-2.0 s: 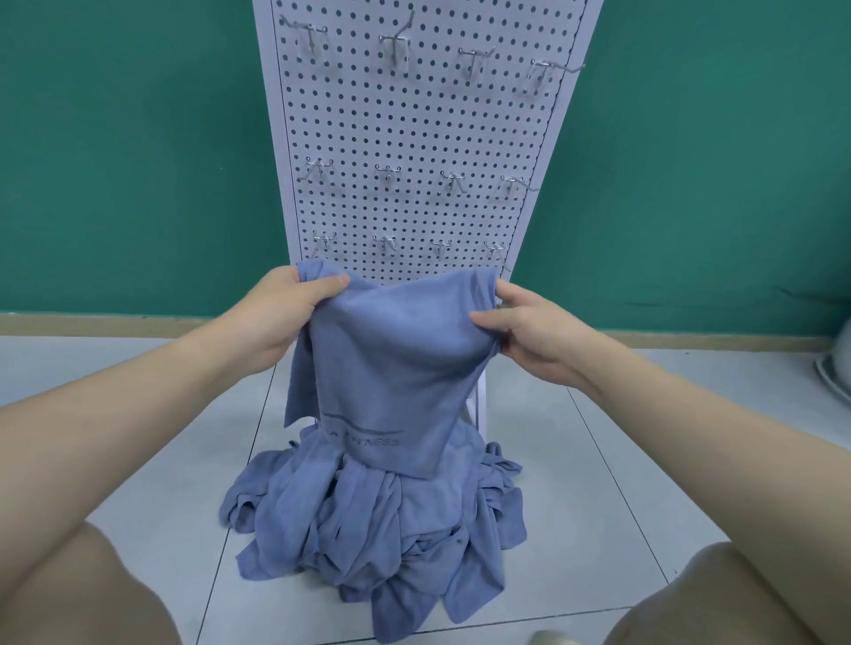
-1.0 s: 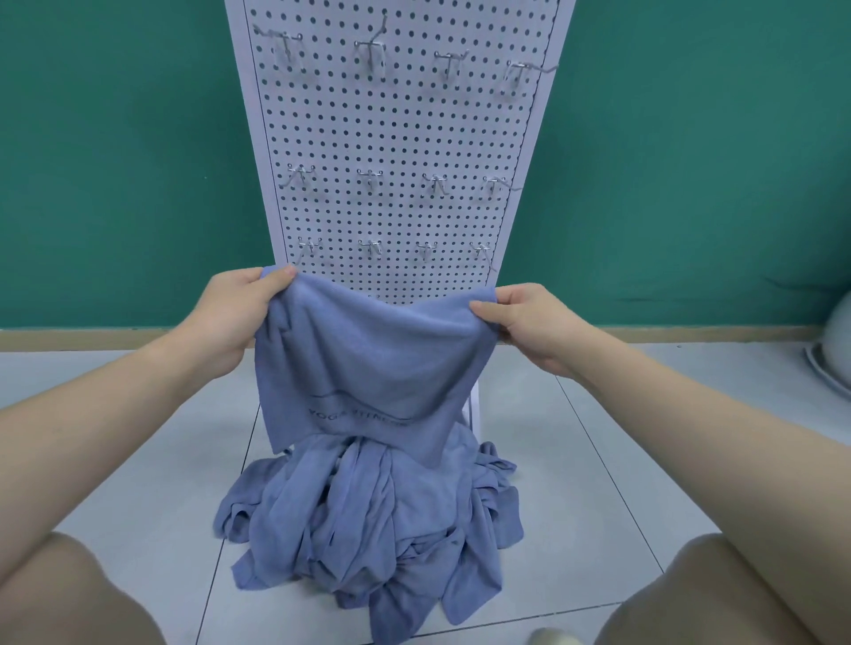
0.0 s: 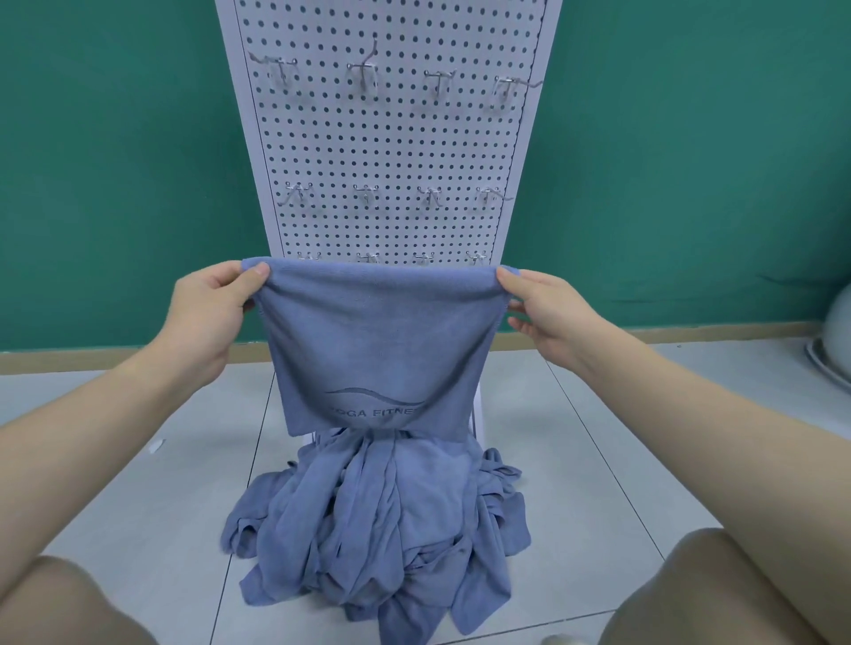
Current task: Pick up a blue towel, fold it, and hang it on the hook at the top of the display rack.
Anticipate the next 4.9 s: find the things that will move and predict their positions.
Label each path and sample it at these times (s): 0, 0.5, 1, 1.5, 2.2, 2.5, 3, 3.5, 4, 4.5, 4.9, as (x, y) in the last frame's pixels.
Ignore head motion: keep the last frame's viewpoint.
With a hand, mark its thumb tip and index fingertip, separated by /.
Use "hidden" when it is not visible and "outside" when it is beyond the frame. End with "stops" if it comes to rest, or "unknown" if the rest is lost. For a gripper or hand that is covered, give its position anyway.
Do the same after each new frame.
blue towel: (378, 346) (381, 342) (388, 346) (391, 344) (405, 362) (397, 360) (396, 401) (404, 400) (399, 398) (414, 398) (415, 399)
left hand: (263, 269)/(276, 269) (267, 262)/(273, 262) (281, 270)/(283, 275) (274, 262)/(282, 271) (288, 302)/(280, 310) (284, 279)/(270, 289) (391, 293)/(376, 307) (408, 302)/(412, 301) (396, 294)/(405, 289) (400, 326)/(433, 306) (413, 315)/(403, 334)
right hand: (493, 274)/(484, 283) (507, 256)/(490, 277) (506, 274)/(491, 273) (513, 277)/(499, 279) (515, 293)/(510, 304) (500, 276)/(495, 300) (419, 295)/(433, 332) (422, 300)/(440, 339) (419, 290)/(440, 335) (436, 290)/(453, 331) (413, 301)/(430, 335)

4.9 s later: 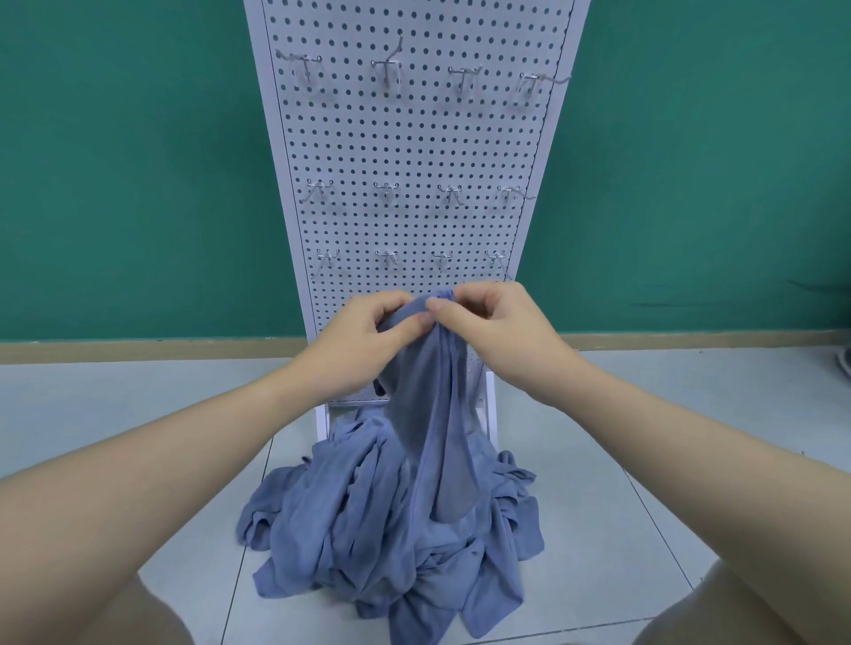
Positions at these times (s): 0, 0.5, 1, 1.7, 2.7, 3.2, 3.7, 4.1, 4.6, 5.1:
blue towel: (433, 399) (427, 387) (431, 373) (441, 369) (448, 383) (442, 361) (428, 360) (441, 381) (425, 377) (432, 369)
left hand: (433, 314)/(422, 333) (407, 334)/(365, 333) (412, 315)/(412, 302) (393, 307)/(342, 329) (432, 325)/(441, 333) (390, 271)/(405, 296) (380, 252)/(376, 299) (425, 319)/(414, 301) (416, 301)/(399, 313) (429, 291)/(404, 312)
right hand: (434, 300)/(450, 335) (475, 295)/(478, 316) (487, 264)/(476, 299) (478, 266)/(499, 304) (498, 245)/(502, 294) (468, 283)/(460, 286) (474, 283)/(467, 300) (460, 283)/(466, 318) (441, 285)/(452, 324) (446, 284)/(470, 327)

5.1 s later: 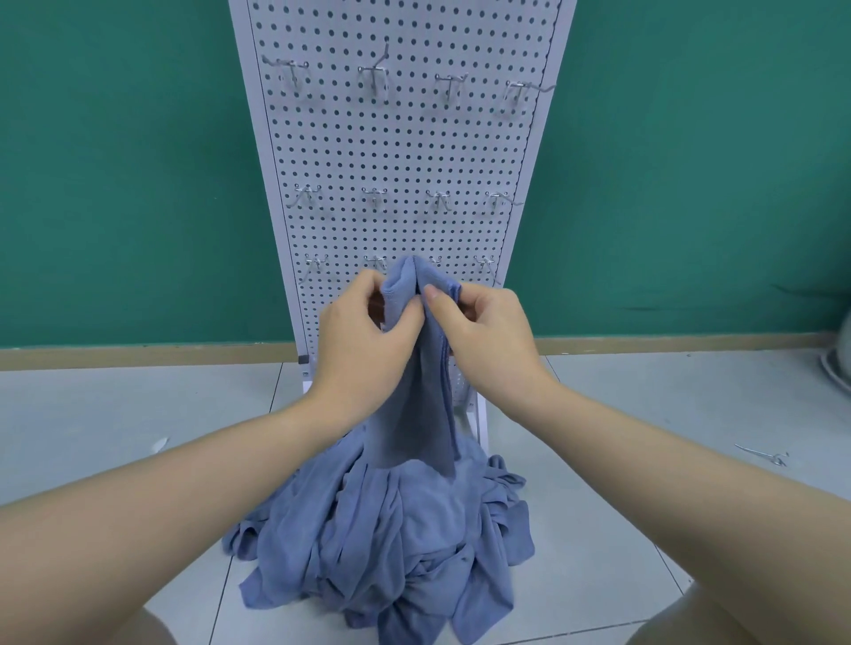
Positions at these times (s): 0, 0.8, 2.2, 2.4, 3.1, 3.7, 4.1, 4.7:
blue towel: (418, 375) (444, 353) (485, 323) (460, 333) (463, 315) (495, 287) (451, 331) (437, 346)
left hand: (415, 297)/(390, 318) (439, 318)/(452, 285) (462, 382)/(432, 316) (472, 344)/(461, 320) (480, 364)/(470, 353) (464, 406)/(469, 409) (450, 348)/(453, 328) (431, 371)/(441, 365)
right hand: (432, 290)/(455, 333) (439, 272)/(455, 315) (517, 235)/(490, 261) (499, 236)/(469, 258) (471, 217)/(451, 224) (528, 179)/(508, 185) (456, 246)/(445, 254) (478, 249)/(474, 259)

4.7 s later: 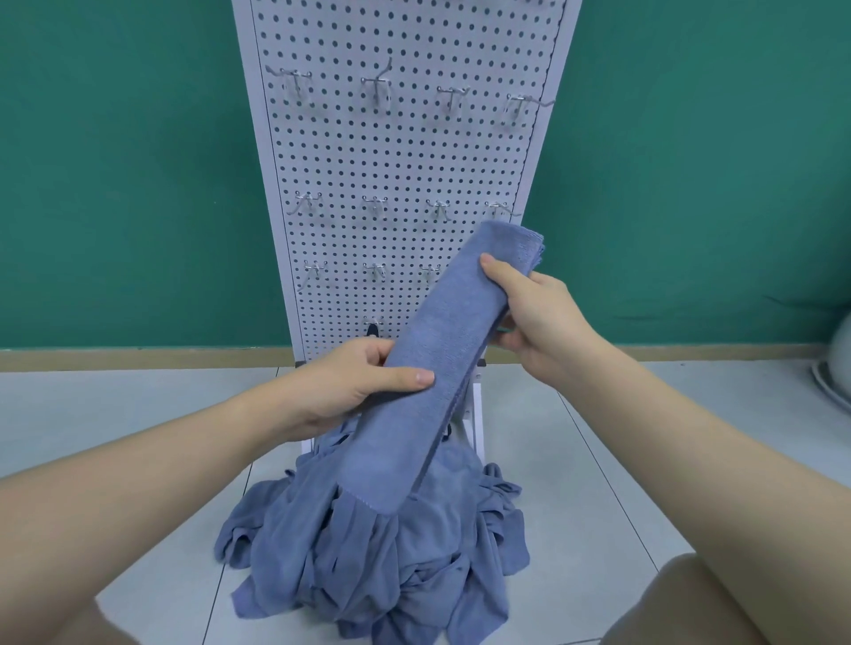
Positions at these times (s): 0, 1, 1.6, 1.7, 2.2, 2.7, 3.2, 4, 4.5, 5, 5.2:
blue towel: (436, 356) (380, 336) (362, 351) (357, 350) (404, 331) (401, 247) outside outside outside outside outside
left hand: (431, 382)/(440, 376) (374, 321)/(393, 310) (380, 305)/(398, 302) (383, 304)/(392, 299) (395, 292)/(402, 269) (397, 269)/(405, 227) outside outside outside outside outside
right hand: (479, 260)/(475, 271) (462, 304)/(482, 280) (415, 332)/(395, 261) (411, 329)/(395, 262) (435, 287)/(431, 270) (420, 248)/(387, 221) outside outside outside outside outside

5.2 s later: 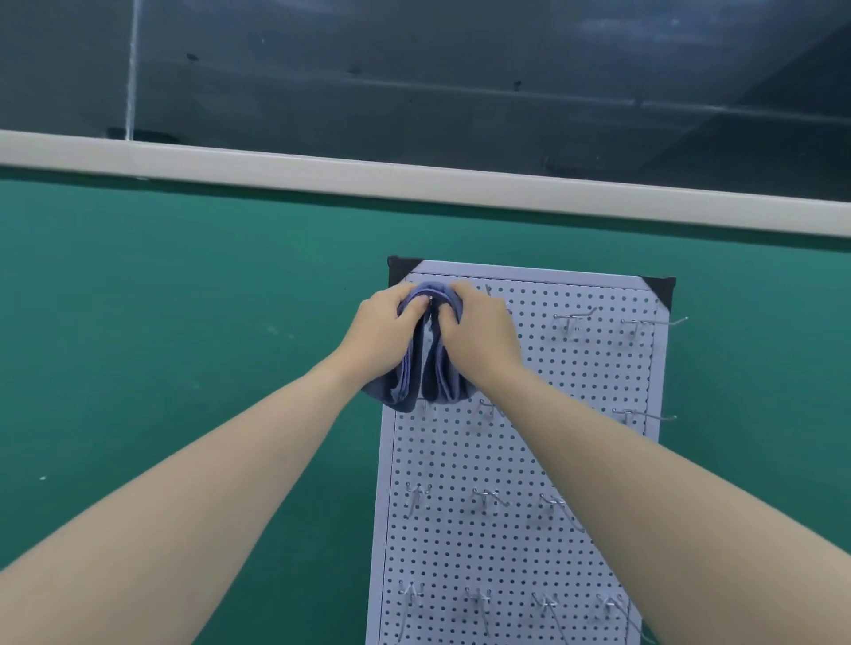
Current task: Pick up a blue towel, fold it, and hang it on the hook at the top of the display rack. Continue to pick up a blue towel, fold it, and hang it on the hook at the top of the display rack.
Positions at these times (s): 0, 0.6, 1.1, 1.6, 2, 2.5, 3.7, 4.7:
blue towel: (423, 339) (428, 348) (429, 373) hidden hidden hidden hidden hidden
left hand: (421, 296)/(438, 304) (398, 385)/(391, 347) outside/(437, 622) outside outside outside outside outside
right hand: (449, 301)/(444, 311) (453, 378)/(461, 349) outside/(519, 616) outside outside outside outside outside

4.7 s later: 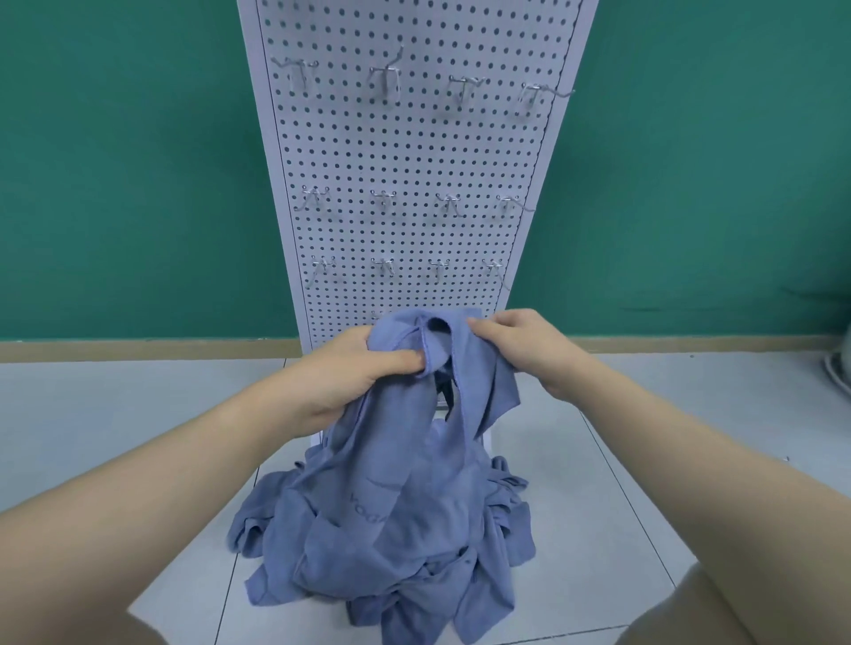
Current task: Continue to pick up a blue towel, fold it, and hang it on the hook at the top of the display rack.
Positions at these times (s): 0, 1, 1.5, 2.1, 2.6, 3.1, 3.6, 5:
blue towel: (415, 406) (398, 387) (396, 364) (421, 396) (411, 400) (394, 399) (398, 414) (416, 448)
left hand: (426, 364)/(438, 354) (369, 317)/(382, 322) (306, 309)/(319, 306) (320, 318)/(305, 316) (321, 337)/(326, 351) (298, 310)/(313, 318) (326, 308)/(312, 329) (409, 343)/(434, 362)
right hand: (460, 319)/(478, 347) (442, 330)/(456, 356) (490, 328)/(495, 339) (491, 326)/(505, 322) (481, 324)/(483, 330) (493, 365)/(496, 352) (500, 395)/(526, 405) (421, 377)/(404, 365)

